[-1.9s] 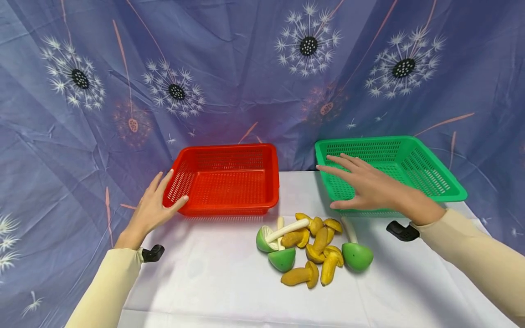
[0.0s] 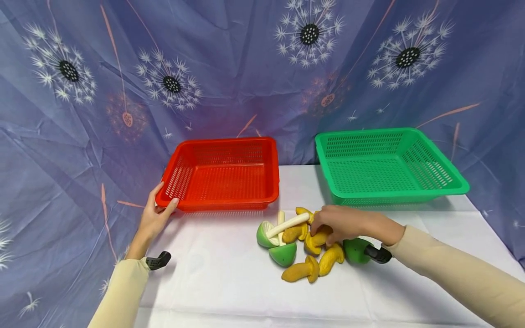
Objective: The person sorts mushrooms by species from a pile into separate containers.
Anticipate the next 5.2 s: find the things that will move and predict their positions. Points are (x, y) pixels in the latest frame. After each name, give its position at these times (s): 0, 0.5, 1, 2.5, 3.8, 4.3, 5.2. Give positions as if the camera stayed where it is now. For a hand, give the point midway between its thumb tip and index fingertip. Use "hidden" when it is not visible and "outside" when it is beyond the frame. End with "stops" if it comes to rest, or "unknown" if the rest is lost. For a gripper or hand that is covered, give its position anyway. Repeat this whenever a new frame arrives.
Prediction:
yellow toy mushroom: (317, 240) (311, 205) (284, 162) (237, 178) stops
right hand: (325, 241) (318, 208) (292, 167) (233, 153) (302, 204) (313, 218) (318, 223)

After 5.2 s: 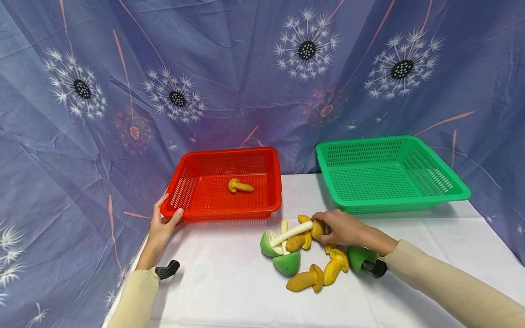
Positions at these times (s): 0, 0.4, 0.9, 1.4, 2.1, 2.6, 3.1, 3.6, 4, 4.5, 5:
yellow toy mushroom: (299, 241) (299, 241) (299, 241) (299, 241) (299, 241) (303, 243) (297, 226) (262, 181) (237, 176) (229, 193) (229, 193)
yellow toy mushroom: (313, 226) (312, 219) (315, 215) (319, 209) stops
right hand: (320, 230) (321, 225) (320, 219) (319, 221) (305, 244) (307, 245) (305, 228) (268, 186) (245, 179) (243, 171) (270, 162)

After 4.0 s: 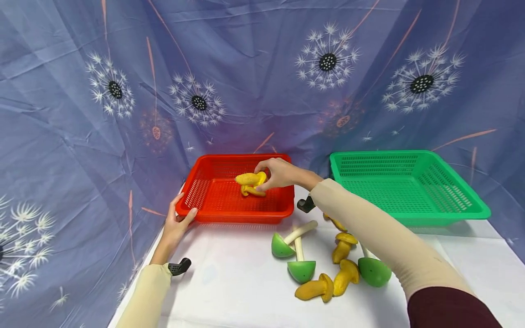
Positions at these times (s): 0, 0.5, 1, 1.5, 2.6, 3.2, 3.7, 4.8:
yellow toy mushroom: (252, 179) (244, 194) stops
yellow toy mushroom: (335, 220) (335, 220) (335, 220) hidden (321, 220) (318, 217) (311, 198) (262, 165)
right hand: (260, 183) (258, 175) (286, 168) (311, 190) (320, 213) (319, 215) (311, 193) (260, 161)

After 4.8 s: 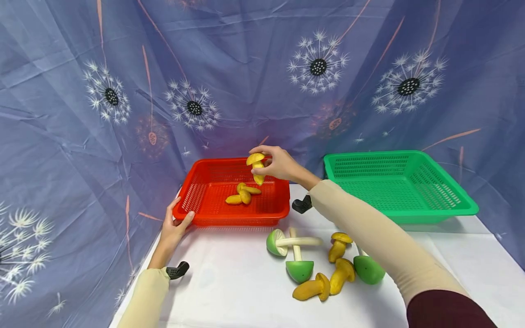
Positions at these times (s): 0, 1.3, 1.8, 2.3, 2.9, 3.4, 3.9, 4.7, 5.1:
yellow toy mushroom: (257, 167) (231, 185) stops
yellow toy mushroom: (339, 246) (339, 246) (339, 246) (339, 246) (339, 246) (341, 245) (340, 246) (330, 223) (317, 196)
right hand: (255, 163) (240, 171) (263, 185) (305, 210) (335, 241) (347, 242) (346, 243) (339, 223) (326, 197)

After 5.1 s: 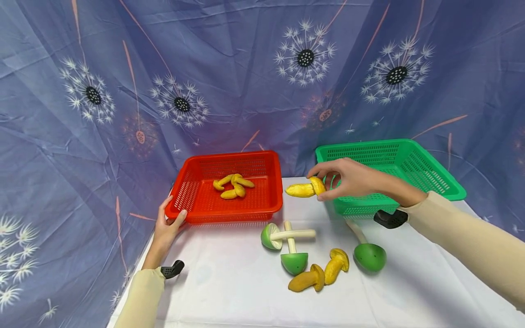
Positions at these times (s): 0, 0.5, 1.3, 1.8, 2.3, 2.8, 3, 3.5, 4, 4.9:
yellow toy mushroom: (306, 189) (273, 167) (224, 175) (216, 184) (228, 204) stops
right hand: (317, 190) (285, 168) (231, 176) (222, 183) (223, 177) (243, 178) (255, 185) (294, 207) (327, 238) (344, 261)

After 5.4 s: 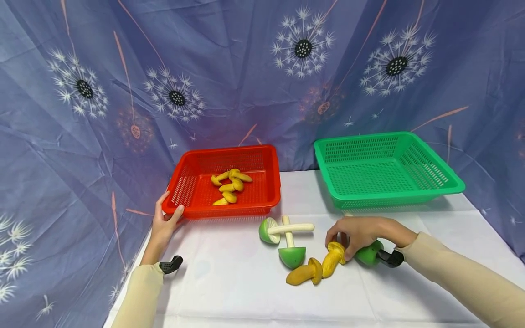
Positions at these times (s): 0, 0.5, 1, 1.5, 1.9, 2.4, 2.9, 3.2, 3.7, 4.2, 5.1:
yellow toy mushroom: (333, 259) (330, 243) (314, 211) (292, 179) (271, 163) (248, 153) (230, 156) (222, 162) (214, 187) stops
right hand: (342, 257) (343, 243) (327, 212) (305, 180) (285, 164) (259, 154) (240, 157) (232, 163) (230, 160) (232, 164) (268, 186)

